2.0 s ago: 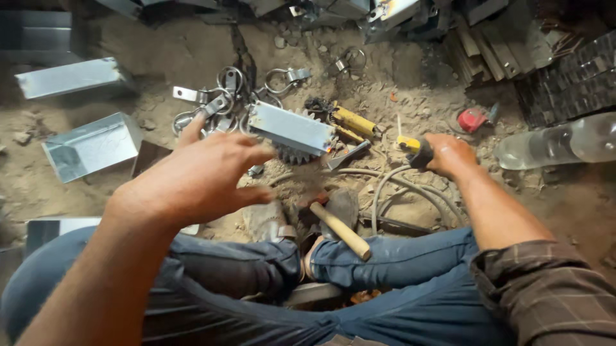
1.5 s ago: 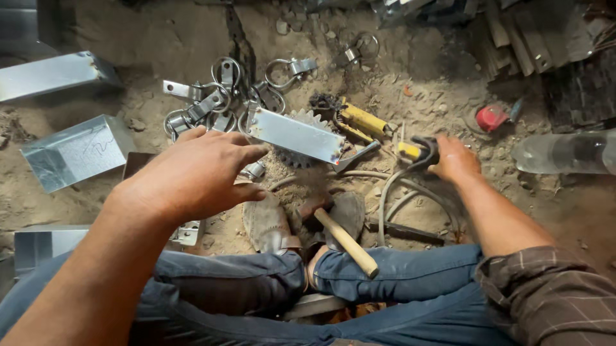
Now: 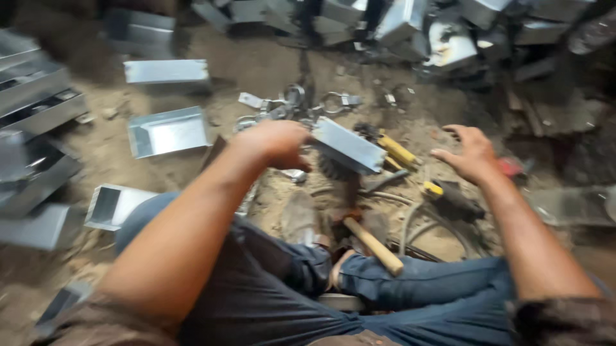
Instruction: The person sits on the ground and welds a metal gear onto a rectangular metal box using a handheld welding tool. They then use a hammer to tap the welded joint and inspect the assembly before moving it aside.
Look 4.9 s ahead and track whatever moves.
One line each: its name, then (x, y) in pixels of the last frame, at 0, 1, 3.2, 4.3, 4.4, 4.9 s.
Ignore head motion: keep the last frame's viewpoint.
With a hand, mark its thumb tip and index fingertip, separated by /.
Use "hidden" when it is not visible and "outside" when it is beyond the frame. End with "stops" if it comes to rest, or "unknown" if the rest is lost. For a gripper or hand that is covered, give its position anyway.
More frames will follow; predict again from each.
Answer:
metal box with welded corners: (347, 146) (340, 151) (94, 17) (179, 68) stops
open metal box with marker writing: (168, 133) (168, 133) (168, 133) (149, 148) (148, 147) (151, 117)
left hand: (307, 173)/(310, 143) (332, 156)/(318, 157) (83, 9)/(88, 13) (138, 177)/(147, 170) (136, 174)/(144, 168) (133, 124)/(129, 114)
right hand: (435, 155)/(448, 129) (361, 271)/(346, 231) (381, 237)/(368, 223) (380, 238)/(362, 223) (381, 236)/(364, 220) (375, 245)/(360, 218)

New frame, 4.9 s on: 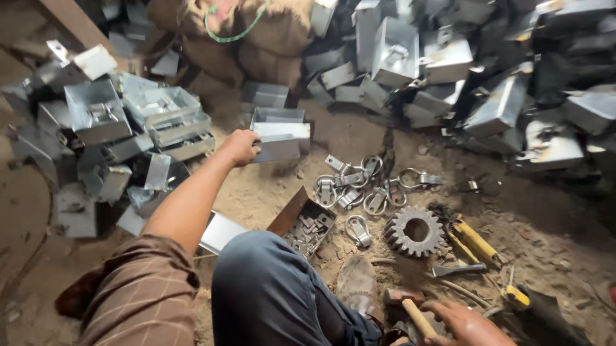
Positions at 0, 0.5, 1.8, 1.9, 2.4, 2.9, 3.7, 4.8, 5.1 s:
open metal box with marker writing: (272, 149) (425, 202) (431, 250) (432, 252) (435, 252) (437, 255) (425, 242) (437, 246) (437, 245)
wooden-handled hammer: (417, 316) (420, 325) (586, 294) (537, 302) (490, 299) (471, 286) (499, 296) (485, 297) (479, 301)
left hand: (259, 150)/(259, 143) (406, 202)/(397, 183) (413, 241)/(423, 230) (413, 241)/(423, 230) (414, 237)/(422, 232) (417, 237)/(423, 232) (409, 254)/(412, 256) (424, 272)/(448, 219) (425, 274)/(447, 218)
right hand: (430, 340)/(420, 303) outside (591, 320)/(550, 319) (554, 322)/(520, 327) (486, 310)/(474, 326) (482, 292)/(471, 304) (507, 306)/(493, 325) (495, 313)/(489, 326) (486, 309)/(485, 333)

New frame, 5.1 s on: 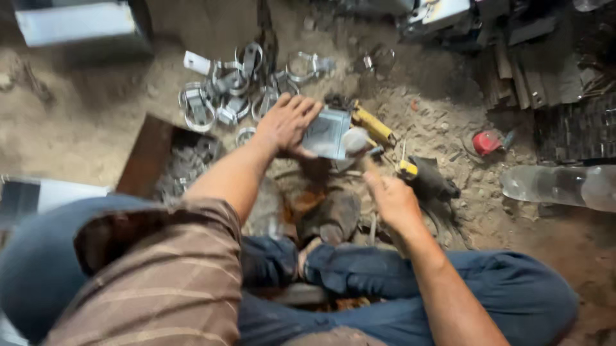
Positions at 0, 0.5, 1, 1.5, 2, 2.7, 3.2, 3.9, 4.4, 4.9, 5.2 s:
wooden-handled hammer: (369, 168) (391, 167) (365, 155) (407, 159) (415, 154) (385, 147) (372, 171) (389, 165) (362, 180) (407, 161) (409, 161)
left hand: (318, 163)/(322, 102) (315, 111)/(320, 106) (313, 113)/(311, 116) (316, 130)/(336, 113) (320, 122)/(323, 115) (321, 124)/(324, 118) (323, 123)/(325, 118) (325, 121)/(326, 118) (326, 120)/(328, 114) (316, 121)/(316, 121) (314, 119)/(312, 117)
right hand: (369, 173)/(373, 192) (390, 163)/(380, 183) (367, 155)/(367, 173) (409, 156)/(394, 175) (408, 167)/(390, 177) (381, 150)/(373, 172) (367, 172)/(364, 190) (386, 169)/(379, 189) (369, 174)/(356, 194) (414, 165)/(390, 182) (414, 167)/(390, 185)

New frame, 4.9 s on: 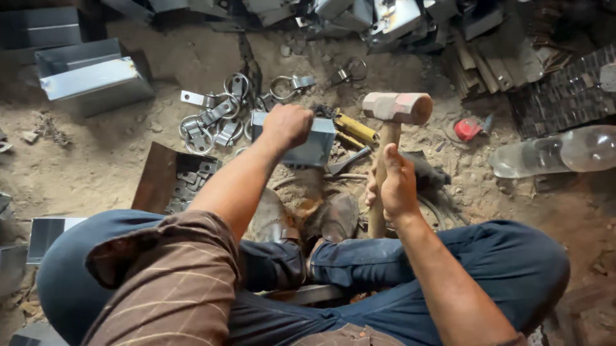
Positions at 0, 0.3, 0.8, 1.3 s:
open metal box with marker writing: (294, 140) (298, 142) (296, 133) (306, 134)
left hand: (303, 125)/(303, 125) (300, 124)/(298, 122) (309, 112)/(309, 106) (298, 134)/(305, 129)

